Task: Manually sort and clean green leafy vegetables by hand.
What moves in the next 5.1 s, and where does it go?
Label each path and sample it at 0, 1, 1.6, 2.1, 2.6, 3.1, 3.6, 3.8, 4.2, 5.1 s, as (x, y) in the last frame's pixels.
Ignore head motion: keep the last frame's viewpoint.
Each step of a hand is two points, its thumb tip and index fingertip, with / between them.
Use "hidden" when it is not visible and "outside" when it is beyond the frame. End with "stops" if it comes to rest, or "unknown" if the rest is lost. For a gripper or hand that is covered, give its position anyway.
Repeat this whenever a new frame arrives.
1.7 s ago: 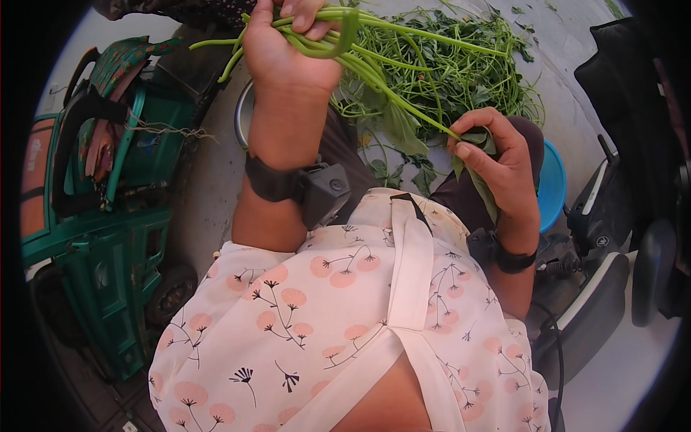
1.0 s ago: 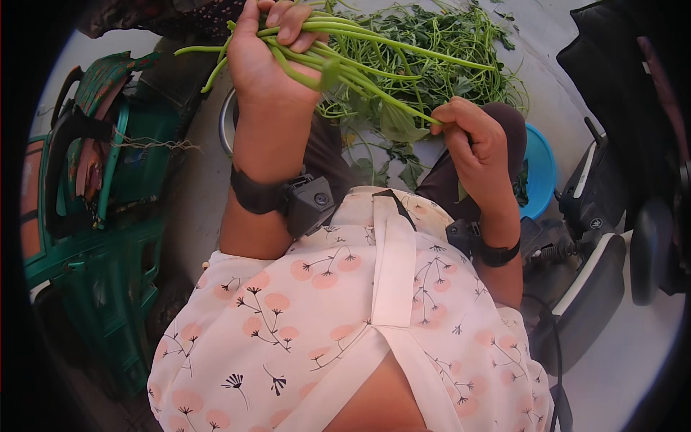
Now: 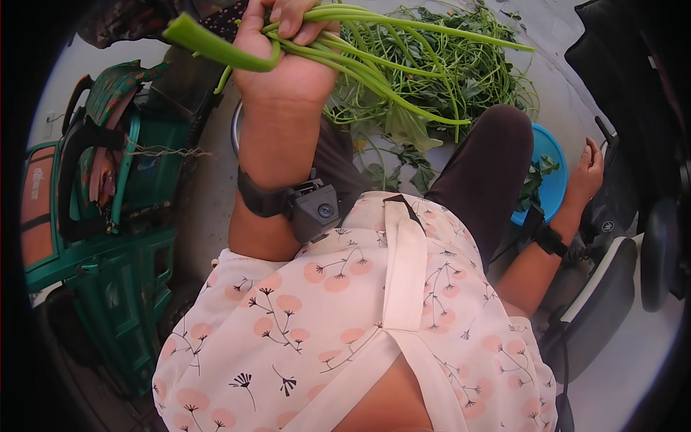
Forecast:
bunch of green stems: (329, 43) (326, 66) (329, 67) (336, 68) (328, 62) (326, 64) (269, 56) (277, 43) (304, 42) (288, 45)
left hand: outside/(270, 0) (256, 8)/(267, 16) (258, 10)/(271, 17) (272, 7)/(284, 16) (262, 5)/(272, 15) (272, 7)/(290, 12) (214, 6)/(211, 26) outside/(213, 16) outside/(244, 3) outside/(212, 20)
right hand: (587, 137)/(585, 127) (394, 126)/(391, 83) (384, 131)/(372, 125) (396, 122)/(370, 115) (400, 122)/(382, 119) (404, 117)/(391, 116) (568, 109)/(567, 95) (573, 106)/(572, 97) (479, 70)/(408, 82) (431, 134)/(413, 132)

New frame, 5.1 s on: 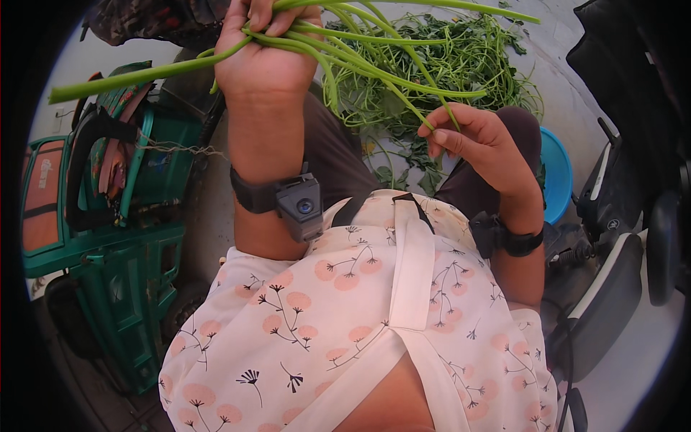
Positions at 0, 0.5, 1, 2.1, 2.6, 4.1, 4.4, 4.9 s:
bunch of green stems: (308, 38) (322, 37) (303, 30) (290, 44) (288, 51) (305, 61) (300, 56) (309, 54)
left hand: outside/(238, 9) outside/(260, 2) outside outside/(217, 7) outside/(206, 9) outside outside outside
right hand: (441, 124)/(424, 122) (450, 120)/(439, 124) (548, 112)/(543, 107) (443, 108)/(419, 117) (419, 105)/(404, 106) (461, 93)/(450, 94) (464, 97)/(454, 103) (477, 103)/(462, 101)

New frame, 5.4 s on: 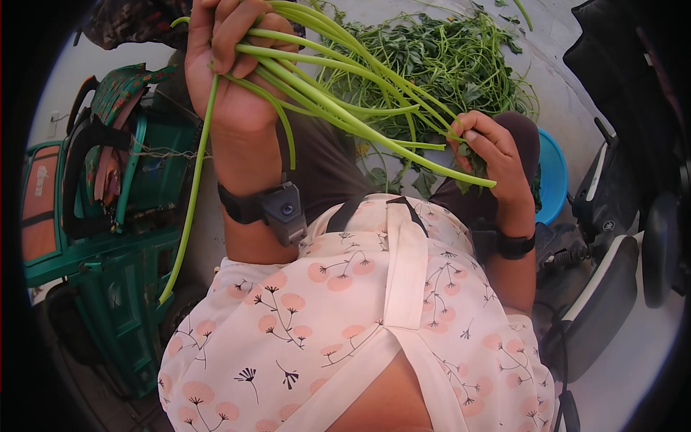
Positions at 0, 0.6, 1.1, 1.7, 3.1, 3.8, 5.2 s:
bunch of green stems: (286, 63) (274, 64) (270, 45) (262, 37) (224, 73) (190, 151) (252, 177)
left hand: outside/(213, 5) outside/(204, 14) outside/(201, 7) outside (182, 52)/(190, 50) (175, 128)/(187, 126) (250, 173)/(247, 170)
right hand: (467, 126)/(457, 132) (475, 128)/(465, 129) (577, 135)/(582, 126) (400, 118)/(347, 118) (371, 92)/(362, 108) (435, 74)/(432, 81) (430, 80)/(428, 71)

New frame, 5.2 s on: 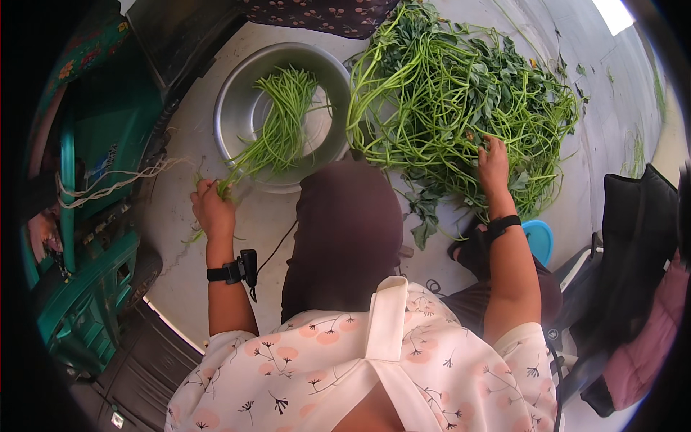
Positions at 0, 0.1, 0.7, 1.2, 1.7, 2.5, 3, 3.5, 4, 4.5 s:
bunch of green stems: (229, 181) (234, 175) (248, 131) (263, 123) (273, 121) (273, 121) hidden hidden hidden hidden
leafy vine with long stalks: hidden hidden hidden (461, 96) (489, 83) (640, 301) (551, 331) (530, 317) (518, 390) (567, 400)
left hand: (229, 185)/(225, 180) (227, 180)/(223, 175) (247, 93)/(246, 104) (262, 82)/(260, 91) (280, 90)/(276, 88) (240, 109)/(261, 92) (582, 365)/(599, 274) (536, 350)/(559, 328) (521, 398)/(544, 384) unknown
right hand: (484, 143)/(489, 131) (492, 137)/(496, 126) (510, 100)/(515, 85) (462, 113)/(461, 103) (488, 103)/(479, 99) (633, 357)/(646, 311) (491, 357)/(501, 339) (462, 324)/(464, 314) (554, 386)/(575, 376) (574, 360)/(591, 341)

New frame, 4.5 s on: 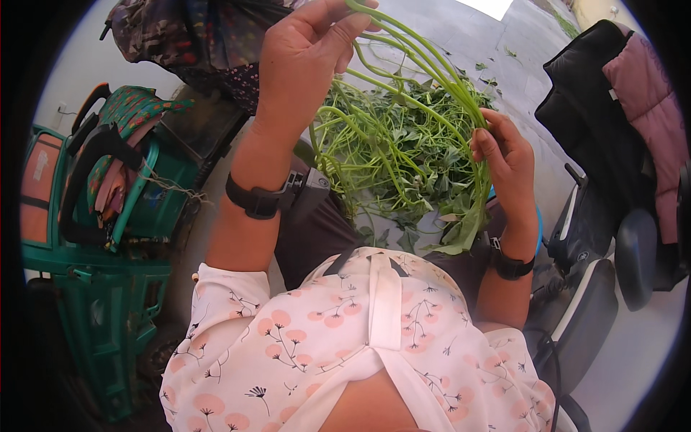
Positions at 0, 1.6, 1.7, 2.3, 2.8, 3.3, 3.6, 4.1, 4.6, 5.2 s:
leafy vine with long stalks: (416, 86) (422, 97) (422, 99) (435, 144) (426, 163) (437, 165) (440, 166) (430, 173) (426, 180) (409, 160)
left hand: (368, 10)/(378, 3) (377, 7)/(385, 11) (379, 8)/(388, 12) (446, 115)/(446, 114) (429, 132)/(432, 130) (435, 141)/(436, 130) (440, 144)/(443, 133) (430, 144)/(435, 135) (424, 160)/(430, 156) (427, 129)/(413, 120)
right hand: (483, 125)/(480, 107) (552, 131)/(548, 125) (554, 129)/(551, 122) (461, 108)/(464, 96) (439, 138)/(446, 127) (453, 133)/(463, 135) (460, 128)/(469, 133) (447, 135)/(455, 140) (440, 155)/(438, 167) (424, 130)/(416, 138)

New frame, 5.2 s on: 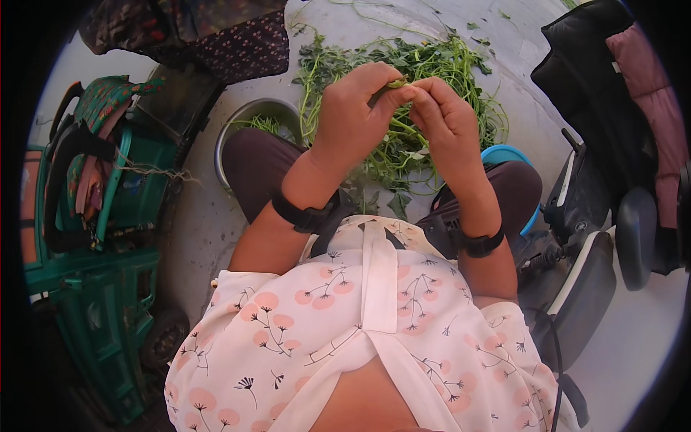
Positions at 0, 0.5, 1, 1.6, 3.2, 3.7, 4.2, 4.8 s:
leafy vine with long stalks: (399, 119) (405, 115) (409, 108) (422, 91) (428, 102) (422, 107) (397, 77) (396, 73)
left hand: (419, 83)/(403, 73) (420, 76)/(401, 70) (421, 72)/(410, 86) (409, 36)/(410, 50) (445, 64)/(431, 59) (447, 61)/(442, 74) (373, 4)/(374, 11) outside
right hand: (416, 85)/(407, 94) (417, 81)/(417, 83) (429, 81)/(427, 82) (510, 47)/(494, 41) (452, 75)/(448, 65) (443, 72)/(440, 77) (461, 69)/(452, 71) (496, 70)/(482, 71)

